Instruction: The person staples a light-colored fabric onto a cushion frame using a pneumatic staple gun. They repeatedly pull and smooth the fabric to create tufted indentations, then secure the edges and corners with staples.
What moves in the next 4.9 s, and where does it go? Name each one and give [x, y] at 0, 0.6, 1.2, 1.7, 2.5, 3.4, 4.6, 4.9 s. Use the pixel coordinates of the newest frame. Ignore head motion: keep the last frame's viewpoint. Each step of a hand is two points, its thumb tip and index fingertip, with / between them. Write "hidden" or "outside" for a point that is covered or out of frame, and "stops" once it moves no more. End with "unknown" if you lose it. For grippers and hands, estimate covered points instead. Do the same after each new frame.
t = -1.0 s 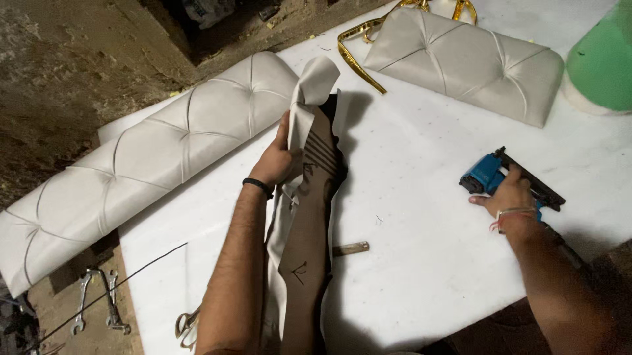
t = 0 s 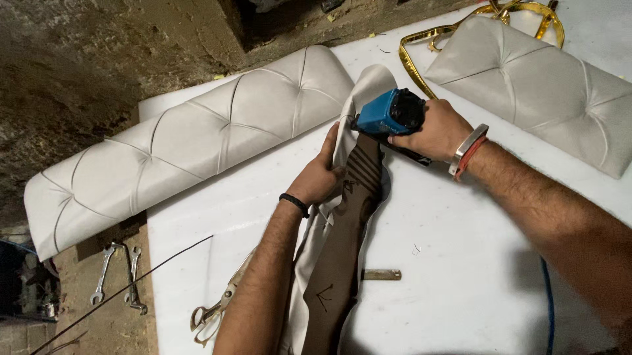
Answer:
blue pneumatic staple gun: [393, 118] [388, 150] [385, 183] [384, 197] [436, 208] [436, 208] [421, 181] [370, 168]
long wooden cushion frame with loose light fabric: [341, 217] [339, 221] [335, 226] [338, 230] [351, 223] [334, 213] [332, 217] [329, 217]
left hand: [342, 170]/[336, 121] [348, 185]/[336, 125] [335, 206]/[322, 159] [344, 236]/[325, 163] [359, 187]/[341, 154] [339, 188]/[318, 159] [327, 200]/[311, 156] [325, 202]/[308, 156]
right hand: [393, 143]/[401, 124] [388, 176]/[400, 167] [381, 206]/[388, 191] [383, 223]/[398, 215] [369, 189]/[350, 190] [351, 172]/[337, 179] [414, 205]/[426, 195] [368, 195]/[380, 178]

